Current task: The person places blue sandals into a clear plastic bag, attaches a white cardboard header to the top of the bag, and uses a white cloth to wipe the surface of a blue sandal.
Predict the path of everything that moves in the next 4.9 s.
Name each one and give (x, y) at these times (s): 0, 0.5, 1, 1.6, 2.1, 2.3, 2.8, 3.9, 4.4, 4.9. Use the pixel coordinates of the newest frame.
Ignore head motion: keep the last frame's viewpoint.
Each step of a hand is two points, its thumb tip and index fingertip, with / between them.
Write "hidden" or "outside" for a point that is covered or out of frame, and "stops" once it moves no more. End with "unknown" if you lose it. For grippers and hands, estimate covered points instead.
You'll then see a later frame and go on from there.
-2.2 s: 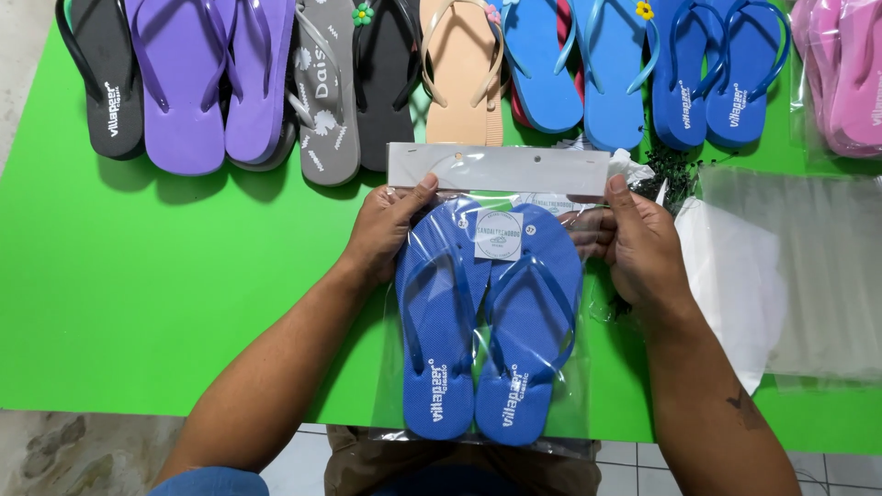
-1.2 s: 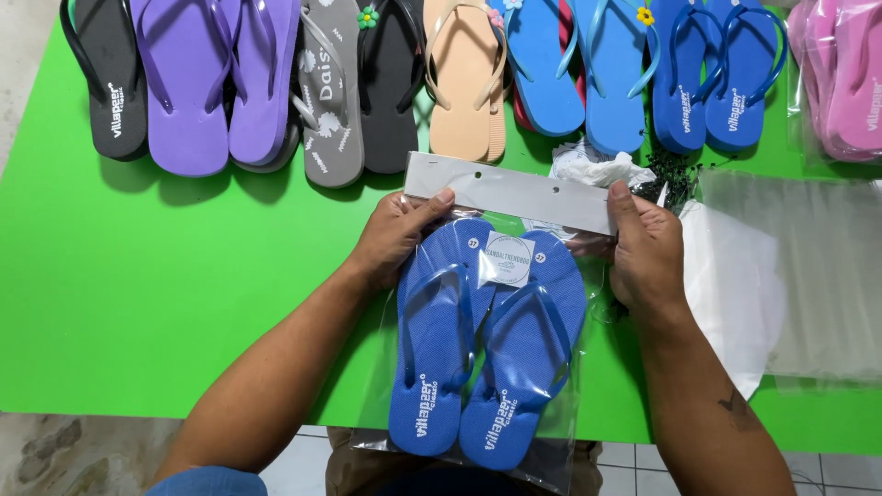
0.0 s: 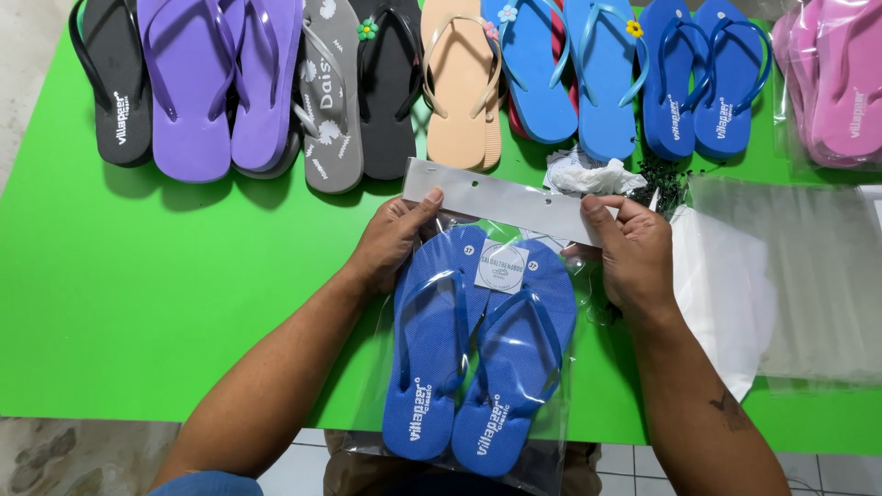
clear bag of blue sandals with white header: (482, 324) (480, 322) (480, 325) (482, 328) (482, 329) (482, 332) (480, 333) (504, 316) (494, 297) (489, 289)
dark blue sandal, left foot: (671, 77) (671, 77) (671, 77) (671, 82) (577, 24) (443, 25) (354, 82) stops
dark blue sandal, right foot: (729, 77) (729, 77) (729, 77) (726, 56) (648, 27) (503, 21) (437, 70) stops
left hand: (446, 186)/(447, 230) (439, 194)/(446, 215) (440, 198)/(440, 180) (444, 202)/(446, 184) (445, 204)/(447, 192) (447, 207)/(447, 193) (425, 186)/(448, 188) (444, 193)/(448, 223) (420, 185)/(441, 202) (414, 174)/(434, 199)
right hand: (592, 198)/(584, 209) (599, 194)/(601, 191) (673, 122)/(674, 133) (719, 75)/(714, 82) outside (511, 1)/(521, 9) (440, 103)/(453, 89) (588, 191)/(583, 194) (583, 201)/(571, 207) (593, 198)/(577, 214)

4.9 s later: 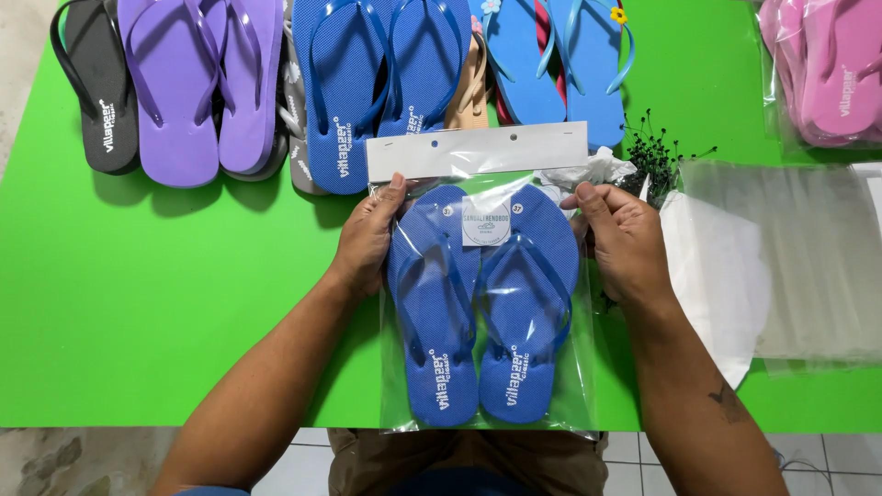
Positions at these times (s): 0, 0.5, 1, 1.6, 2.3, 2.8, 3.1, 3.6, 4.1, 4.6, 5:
clear bag of blue sandals with white header: (482, 282) (473, 259) (392, 166) (409, 170) (703, 54) (711, 45) (706, 49) (703, 49) (696, 43) stops
light blue sandal with yellow flower: (593, 63) (593, 63) (593, 63) (593, 63) (593, 63) (593, 63) (593, 63) (593, 63) (593, 63) (574, 46) (577, 42)
left hand: (403, 170)/(423, 194) (377, 156)/(398, 180) (246, 146)/(278, 124) (266, 148)/(300, 129) (389, 214)/(381, 157) (411, 223)/(392, 158) (415, 227)/(394, 160) (436, 222)/(413, 165) (452, 234)/(430, 178) (456, 236)/(434, 181) (457, 233)/(456, 229)
right hand: (583, 187)/(568, 204) (549, 215)/(525, 220) (515, 262)/(503, 239) (497, 268)/(499, 262) (711, 114)/(721, 114) (716, 90)/(725, 101) (731, 99)/(730, 107) (668, 111)/(685, 66) (654, 76)/(679, 68) (579, 73)/(596, 85) (560, 87)/(584, 74)

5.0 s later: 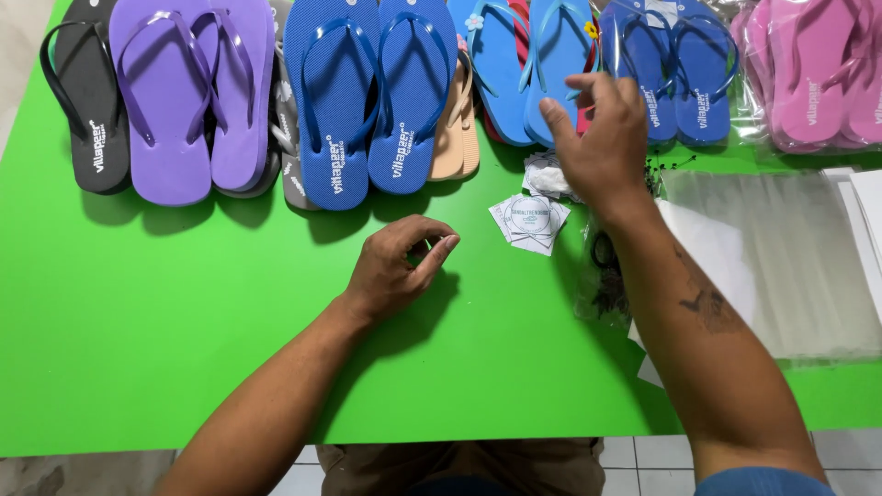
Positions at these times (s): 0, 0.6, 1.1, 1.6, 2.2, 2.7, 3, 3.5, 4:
dark blue sandal, left foot: (332, 96) (332, 96) (332, 96) (332, 96) (336, 86) (275, 83) (517, 162) (466, 236) (454, 259)
left hand: (452, 243)/(451, 239) (449, 234)/(449, 237) (469, 237)/(451, 254) (471, 228)/(450, 247) (351, 149)/(286, 134) (275, 160)/(258, 138) (460, 223)/(451, 202) (439, 200)/(441, 184) (438, 211)/(437, 187)
right hand: (548, 101)/(570, 88) (472, 265)/(466, 260) (467, 275)/(477, 277) (471, 269)/(480, 275) (445, 260)/(469, 269) (454, 253)/(467, 264) (501, 222)/(509, 189) (483, 261)/(468, 251) (483, 257)/(475, 243)

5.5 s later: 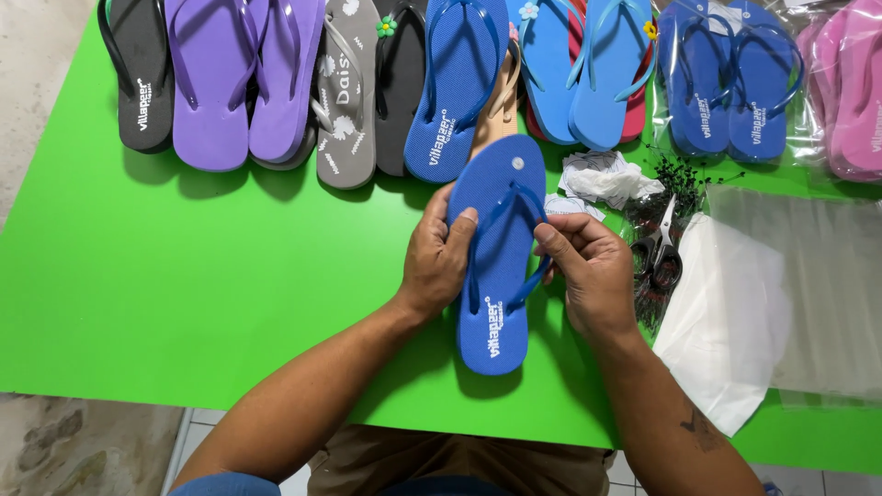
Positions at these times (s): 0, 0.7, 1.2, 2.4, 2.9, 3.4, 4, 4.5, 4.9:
dark blue sandal, left foot: (496, 252) (492, 222) (522, 236) (571, 165) (571, 158) (541, 130) (561, 107) (598, 111) (592, 128)
left hand: (468, 210)/(475, 181) (457, 191)/(457, 153) (493, 219)/(502, 180) (579, 125)/(581, 77) (574, 129)/(568, 88) (513, 70)/(480, 51) (565, 84)/(502, 5) (595, 133)/(567, 46) (587, 155)/(584, 70)
right hand: (541, 226)/(544, 220) (543, 230)/(533, 225) (575, 219)/(566, 212) (615, 128)/(616, 113) (603, 138)/(615, 121) (601, 140)/(615, 122) (572, 203)/(595, 175) (574, 200)/(582, 167) (645, 108)/(617, 138)

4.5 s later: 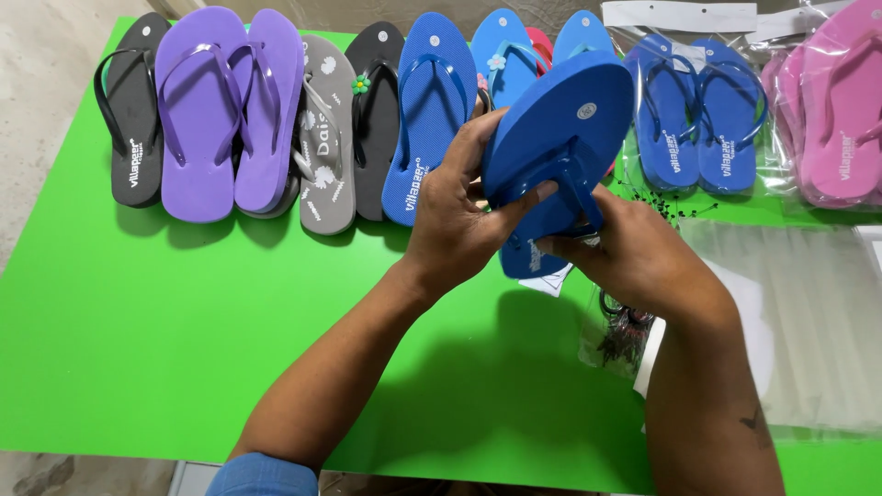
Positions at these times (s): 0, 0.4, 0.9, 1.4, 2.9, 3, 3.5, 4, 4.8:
dark blue sandal, left foot: (554, 165) (549, 181) (568, 186) (571, 192) (526, 227) (525, 228) (526, 228) (504, 210) (467, 162)
left hand: (547, 190)/(516, 110) (546, 205)/(534, 131) (568, 218)/(567, 145) (585, 250)/(569, 130) (535, 155)/(563, 153) (523, 135)/(552, 116) (532, 150)/(568, 166) (474, 120)/(545, 159) (423, 88)/(497, 103)
right hand: (541, 245)/(549, 212) (596, 162)/(576, 188) (613, 165)/(593, 175) (620, 168)/(607, 184) (584, 174)/(586, 144) (601, 165)/(588, 154) (597, 160)/(580, 182) (580, 171)/(560, 195) (588, 215)/(609, 173)

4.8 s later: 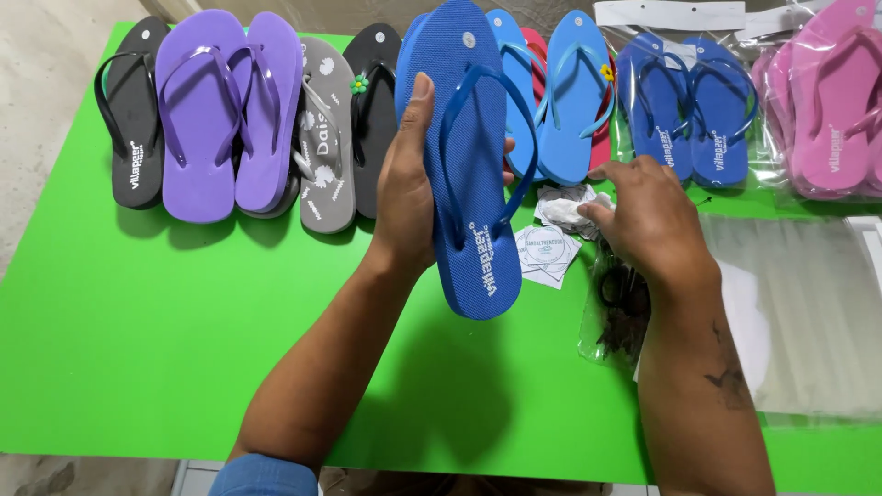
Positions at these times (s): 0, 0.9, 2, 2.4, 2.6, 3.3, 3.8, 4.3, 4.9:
dark blue sandal, left foot: (463, 158) (533, 208) (545, 199) (525, 213) (521, 218) (502, 206) (473, 194) (454, 163) (492, 191)
crumpled white cloth: (568, 208) (587, 142) (618, 198) (588, 152) (582, 160) (570, 167) (539, 183) (527, 196) (556, 189)
left hand: (419, 86)/(491, 101) (550, 156)/(548, 129) (565, 179)/(571, 135) (538, 147)/(558, 148) (529, 144)/(553, 155) (470, 109)/(535, 151) (402, 103)/(496, 123) (408, 130)/(433, 88) (467, 121)/(494, 117)
right hand: (583, 210)/(602, 169) (591, 142)/(580, 153) (610, 151)/(585, 205) (601, 139)/(598, 146) (587, 153)/(597, 158) (571, 153)/(583, 158) (528, 169)/(543, 177) (510, 185)/(522, 180) (538, 169)/(547, 171)

